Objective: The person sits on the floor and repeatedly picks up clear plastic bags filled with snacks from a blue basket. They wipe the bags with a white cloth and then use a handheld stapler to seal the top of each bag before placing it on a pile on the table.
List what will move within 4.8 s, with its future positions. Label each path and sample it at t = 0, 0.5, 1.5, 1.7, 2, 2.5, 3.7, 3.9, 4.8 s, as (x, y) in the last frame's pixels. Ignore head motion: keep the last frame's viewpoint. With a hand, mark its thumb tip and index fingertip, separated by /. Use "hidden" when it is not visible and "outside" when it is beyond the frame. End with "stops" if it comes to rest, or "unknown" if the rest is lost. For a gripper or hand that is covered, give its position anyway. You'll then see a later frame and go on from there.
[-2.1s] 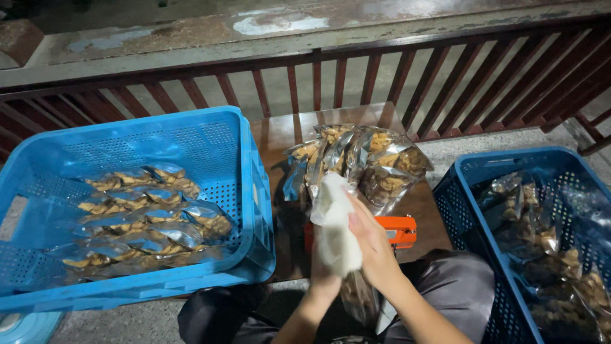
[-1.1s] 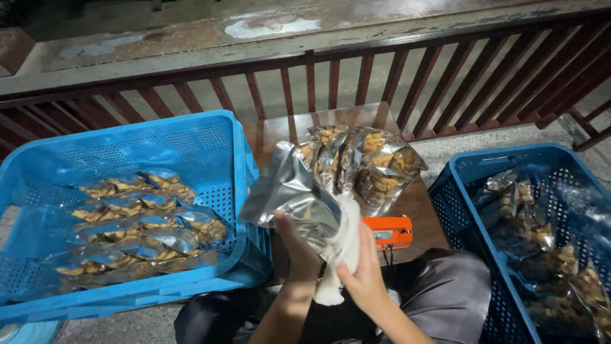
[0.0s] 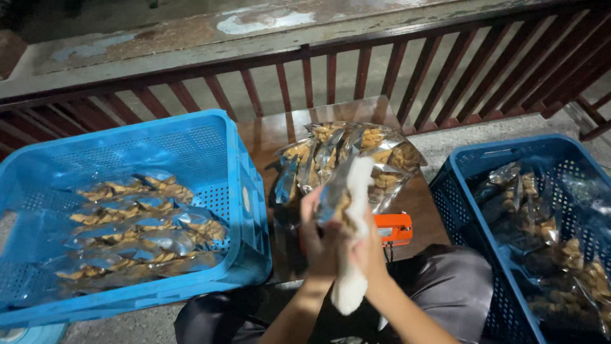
white cloth: (353, 239) (425, 263) (370, 233) (377, 231) (361, 230) (334, 239) (225, 212) (243, 217) (376, 281)
clear and silver snack bag: (339, 201) (378, 188) (346, 186) (338, 189) stops
clear and silver snack bag: (204, 226) (204, 226) (204, 226) (204, 226) (204, 226) (204, 226) (187, 223) (147, 208) (328, 301)
left hand: (340, 216)/(327, 190) (373, 186)/(378, 164) (336, 188)/(330, 168) (352, 202)/(347, 186) (364, 218)/(364, 197) (327, 203)/(326, 196) (169, 205)/(170, 202) (125, 197)/(125, 195) (322, 238)/(317, 238)
right hand: (345, 232)/(352, 198) (406, 229)/(420, 202) (362, 193)/(371, 200) (381, 196)/(381, 199) (378, 202)/(381, 203) (336, 206)/(341, 206) (225, 170)/(204, 176) (255, 173)/(234, 174) (360, 252)/(356, 243)

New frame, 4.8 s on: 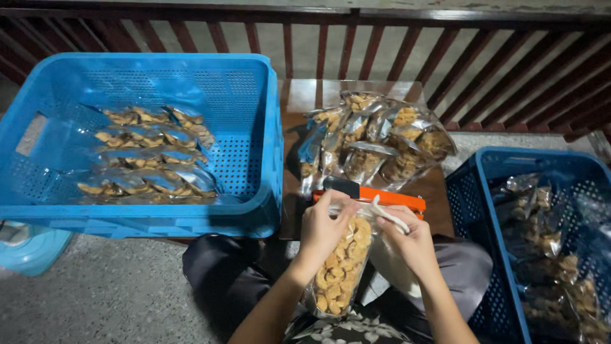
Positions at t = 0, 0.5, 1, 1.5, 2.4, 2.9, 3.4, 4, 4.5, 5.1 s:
white cloth: (391, 253) (381, 219) (378, 267) (382, 250) (379, 257) (384, 251) (380, 251) (381, 233) (397, 212) (352, 191)
clear and silver snack bag: (341, 263) (342, 270) (345, 274) (346, 273) (340, 251) (340, 261) (339, 254) (340, 241) (359, 221) (337, 211)
left hand: (351, 202)/(344, 201) (356, 214)/(351, 202) (354, 211)/(357, 210) (353, 208)/(360, 208) (351, 199)/(356, 197) (361, 207)/(363, 199) (350, 192)/(353, 194) (345, 174)/(349, 181) (348, 141)/(361, 150) (338, 169)/(353, 163)
right hand: (382, 223)/(379, 215) (402, 216)/(385, 209) (367, 224)/(379, 216) (373, 233)/(359, 215) (397, 225)/(389, 212) (374, 219)/(373, 195) (389, 218)/(394, 206) (395, 209)/(396, 196) (400, 217)/(372, 197) (353, 220)/(361, 184)

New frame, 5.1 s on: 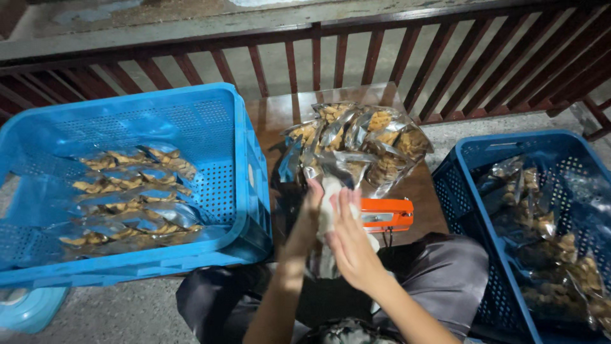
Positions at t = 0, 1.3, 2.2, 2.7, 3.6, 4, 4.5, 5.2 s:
white cloth: (330, 205) (335, 215) (373, 232) (355, 268) (343, 260) (422, 239) (388, 231) (351, 212)
clear and silver snack bag: (322, 225) (297, 180) (324, 188) (336, 174) (329, 173) (397, 170) (328, 181) (310, 172)
left hand: (315, 184)/(331, 175) (269, 197)/(291, 178) (286, 176)/(303, 158) (307, 203)/(343, 177) (334, 187)/(326, 162) (374, 190)/(389, 149) (324, 184)/(316, 168) (344, 191)/(341, 172)
right hand: (335, 235)/(339, 197) (326, 240)/(332, 207) (360, 244)/(359, 214) (349, 209)/(368, 163) (368, 215)/(365, 194) (388, 190)/(397, 153) (338, 184)/(347, 173) (360, 182)/(349, 173)

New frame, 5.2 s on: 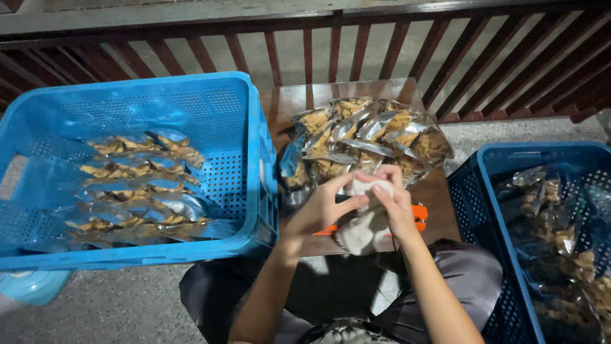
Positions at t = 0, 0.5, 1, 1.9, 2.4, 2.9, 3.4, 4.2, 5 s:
white cloth: (365, 220) (350, 244) (312, 208) (245, 196) (389, 279) (429, 262) (397, 260) (395, 263) (413, 251)
clear and silver snack bag: (180, 207) (180, 207) (180, 207) (155, 163) (342, 294) (363, 298) (363, 307) (358, 295) (356, 275)
left hand: (360, 198)/(358, 177) (362, 202)/(367, 194) (163, 134)/(160, 131) (107, 152)/(92, 156) (350, 216)/(342, 215) (383, 235)/(374, 231) (381, 253)/(375, 235) (358, 232)/(362, 235) (349, 214)/(355, 210)
right hand: (376, 189)/(365, 178) (368, 228)/(369, 208) (347, 154)/(314, 142) (275, 205)/(268, 168) (397, 234)/(392, 219) (450, 249)/(446, 231) (397, 277)/(399, 242) (402, 261)/(394, 238) (420, 239)/(413, 226)

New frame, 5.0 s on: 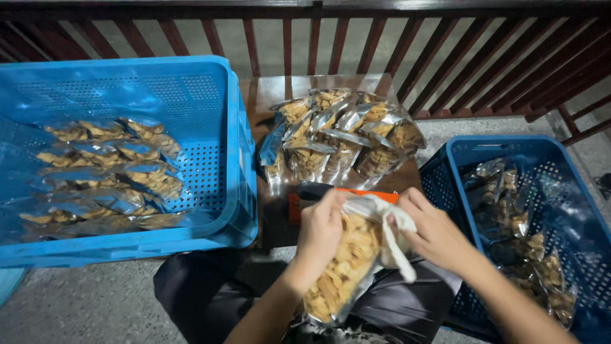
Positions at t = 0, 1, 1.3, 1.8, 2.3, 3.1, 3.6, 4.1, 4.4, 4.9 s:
white cloth: (396, 234) (370, 235) (368, 223) (376, 186) (347, 222) (340, 180) (337, 229) (360, 213) (362, 220) (395, 223)
clear and silver snack bag: (342, 260) (329, 246) (336, 245) (338, 217) (341, 198) (329, 165) (317, 159) (332, 165) (349, 180) (384, 152)
left hand: (337, 198)/(343, 196) (336, 181)/(338, 183) (341, 185)/(344, 185) (317, 156)/(325, 159) (332, 174)/(331, 159) (311, 187)/(342, 168) (309, 168)/(305, 151) (303, 159)/(318, 151) (341, 179)/(355, 166) (382, 144)/(384, 114)
right hand: (403, 222)/(397, 210) (356, 202)/(362, 201) (362, 205)/(369, 200) (381, 184)/(364, 182) (353, 217)/(361, 188) (336, 198)/(346, 180) (338, 209)/(357, 187) (349, 238)/(351, 207) (351, 184)/(369, 151) (399, 189)/(409, 167)

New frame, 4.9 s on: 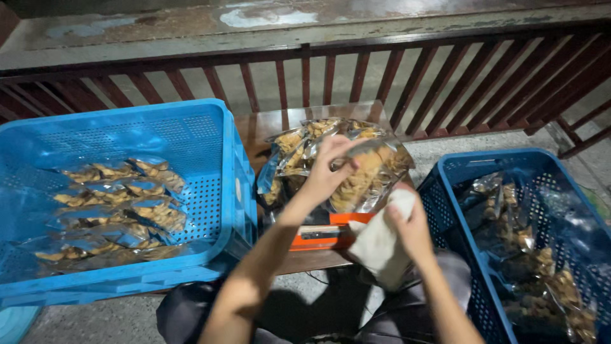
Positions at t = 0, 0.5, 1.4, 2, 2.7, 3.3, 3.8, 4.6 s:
white cloth: (384, 244) (381, 237) (307, 220) (218, 229) (202, 224) (189, 223) (208, 229) (343, 278)
clear and silver snack bag: (361, 177) (346, 195) hidden hidden hidden hidden hidden (283, 196)
clear and silver snack bag: (162, 215) (162, 215) (162, 215) (162, 215) (162, 222) (180, 167) (231, 159) (324, 270)
left hand: (359, 169)/(359, 142) (339, 194)/(352, 179) (303, 181)/(300, 158) (201, 183)/(200, 160) (140, 214)/(133, 203) (132, 180)/(127, 168) (150, 206)/(146, 163) (320, 233)/(317, 241)
right hand: (384, 210)/(393, 189) (361, 201)/(367, 194) (324, 179)/(326, 161) (221, 172)/(230, 167) (181, 172)/(171, 186) (186, 210)/(155, 175) (208, 192)/(210, 152) (347, 243)/(346, 239)

